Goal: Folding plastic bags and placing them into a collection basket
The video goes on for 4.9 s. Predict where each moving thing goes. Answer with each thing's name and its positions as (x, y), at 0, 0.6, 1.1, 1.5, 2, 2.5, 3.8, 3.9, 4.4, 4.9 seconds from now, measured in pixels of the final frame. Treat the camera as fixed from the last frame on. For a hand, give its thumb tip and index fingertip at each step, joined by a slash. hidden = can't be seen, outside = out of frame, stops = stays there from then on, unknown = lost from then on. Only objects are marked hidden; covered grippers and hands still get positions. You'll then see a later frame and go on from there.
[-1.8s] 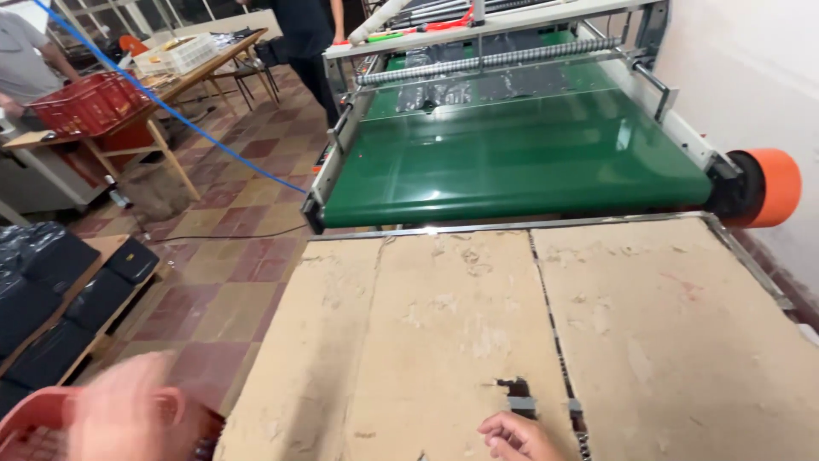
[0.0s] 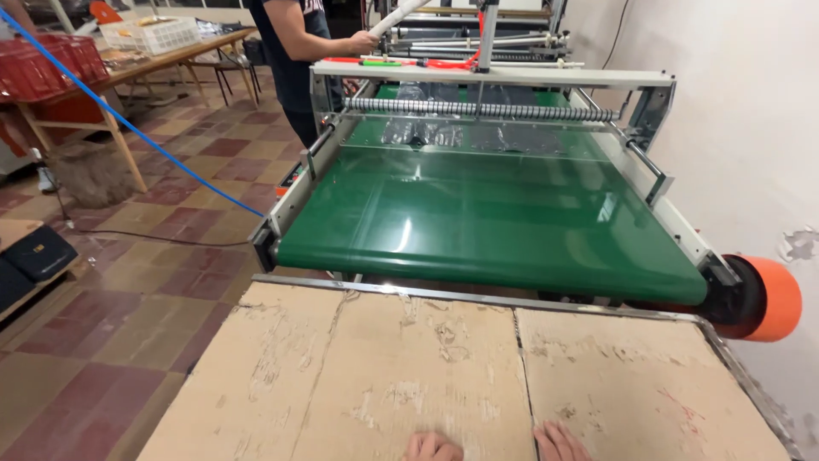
left hand: (473, 456)/outside outside/(462, 460) stops
right hand: (527, 453)/(534, 425) outside/(537, 426) outside/(536, 426) outside/(537, 426) outside/(534, 426) stops

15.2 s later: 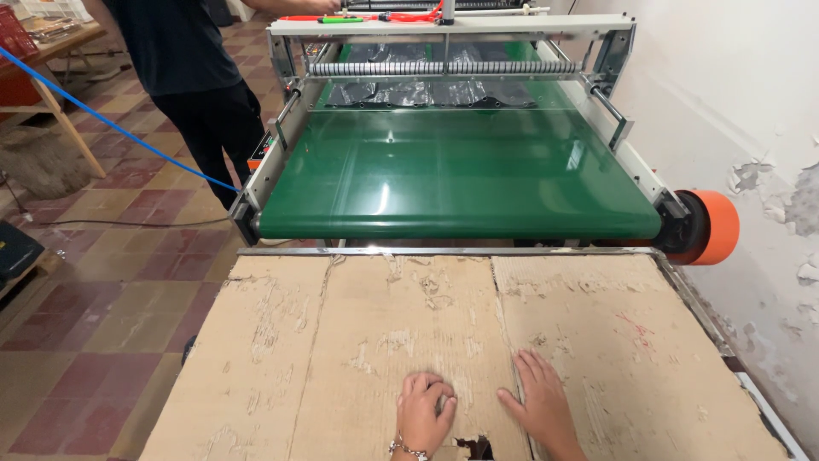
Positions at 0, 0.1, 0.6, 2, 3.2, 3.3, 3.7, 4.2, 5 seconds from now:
stack of black plastic bags: (380, 86) (380, 86) (380, 86) (359, 200) (306, 366) (309, 360) (309, 354) (325, 339) (315, 351)
stack of black plastic bags: (481, 85) (481, 85) (481, 85) (534, 231) (557, 350) stops
left hand: (453, 399)/(453, 399) (453, 399)/(453, 399) (426, 343)/(426, 339) (333, 276)/(329, 279) outside outside outside outside outside/(375, 432)
right hand: (499, 390)/(514, 355) (498, 390)/(515, 355) (510, 342)/(523, 318) (577, 313)/(582, 310) (393, 330)/(412, 335) (390, 329)/(411, 333) (391, 331)/(402, 337) (416, 327)/(424, 323) (426, 356)/(454, 350)

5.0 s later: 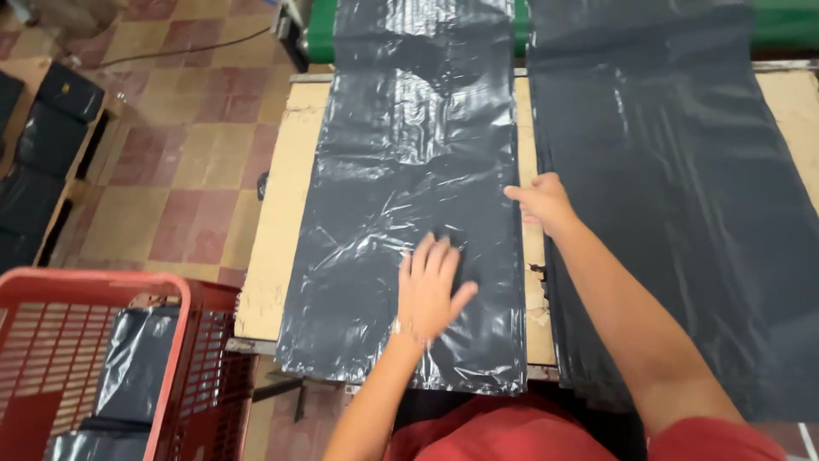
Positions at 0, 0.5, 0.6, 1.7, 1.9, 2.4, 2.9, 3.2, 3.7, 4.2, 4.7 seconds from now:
stack of black plastic bags: (412, 173) (410, 181) (409, 184) (432, 334) (420, 285) (434, 213) (437, 206) (435, 209) (435, 260) (446, 263) (428, 246)
left hand: (475, 286)/(456, 257) (466, 266)/(446, 231) (466, 266)/(446, 231) outside (247, 238)/(250, 206) (347, 206)/(339, 211) (399, 196)/(382, 185) (437, 194)/(434, 183) (307, 202)/(338, 206) (424, 203)/(423, 194) (378, 204)/(361, 184)
right hand: (505, 191)/(534, 186) (476, 199)/(499, 187) (464, 203)/(491, 188) outside/(637, 436) (591, 255)/(590, 254) (503, 137)/(518, 134) (484, 107)/(491, 77) (483, 97)/(480, 90) (530, 282)/(519, 275) (506, 195)/(507, 189) (431, 172)/(431, 156)

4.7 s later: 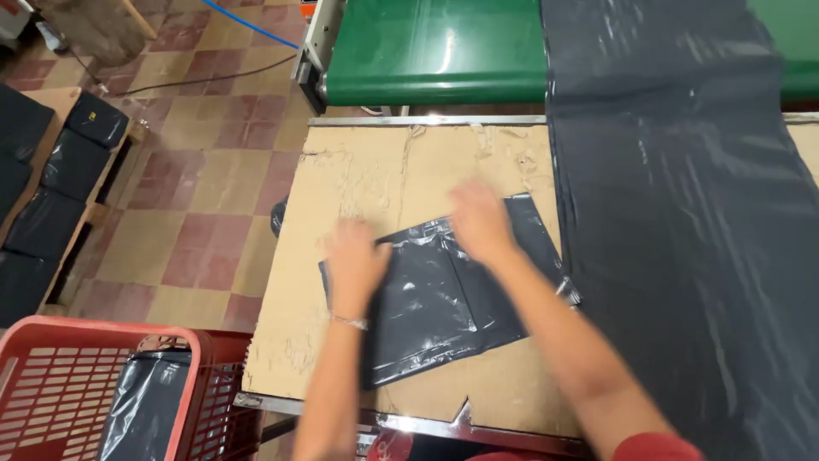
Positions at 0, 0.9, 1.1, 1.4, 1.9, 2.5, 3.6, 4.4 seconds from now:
stack of black plastic bags: (445, 289) (453, 321) (459, 300) (406, 315) (372, 313) stops
stack of black plastic bags: (685, 199) (685, 199) (685, 199) (685, 199) (676, 258) (662, 247) (652, 303) (603, 260)
left hand: (396, 247)/(379, 227) (431, 383)/(418, 392) (387, 306)/(397, 305) (356, 310)/(345, 306) (624, 420)/(635, 425) outside/(634, 437) (626, 277)/(593, 255) (650, 238)/(646, 201)
right hand: (449, 214)/(449, 198) (455, 412)/(441, 398) (519, 346)/(507, 337) (621, 364)/(607, 347) outside outside outside (733, 171)/(751, 162)

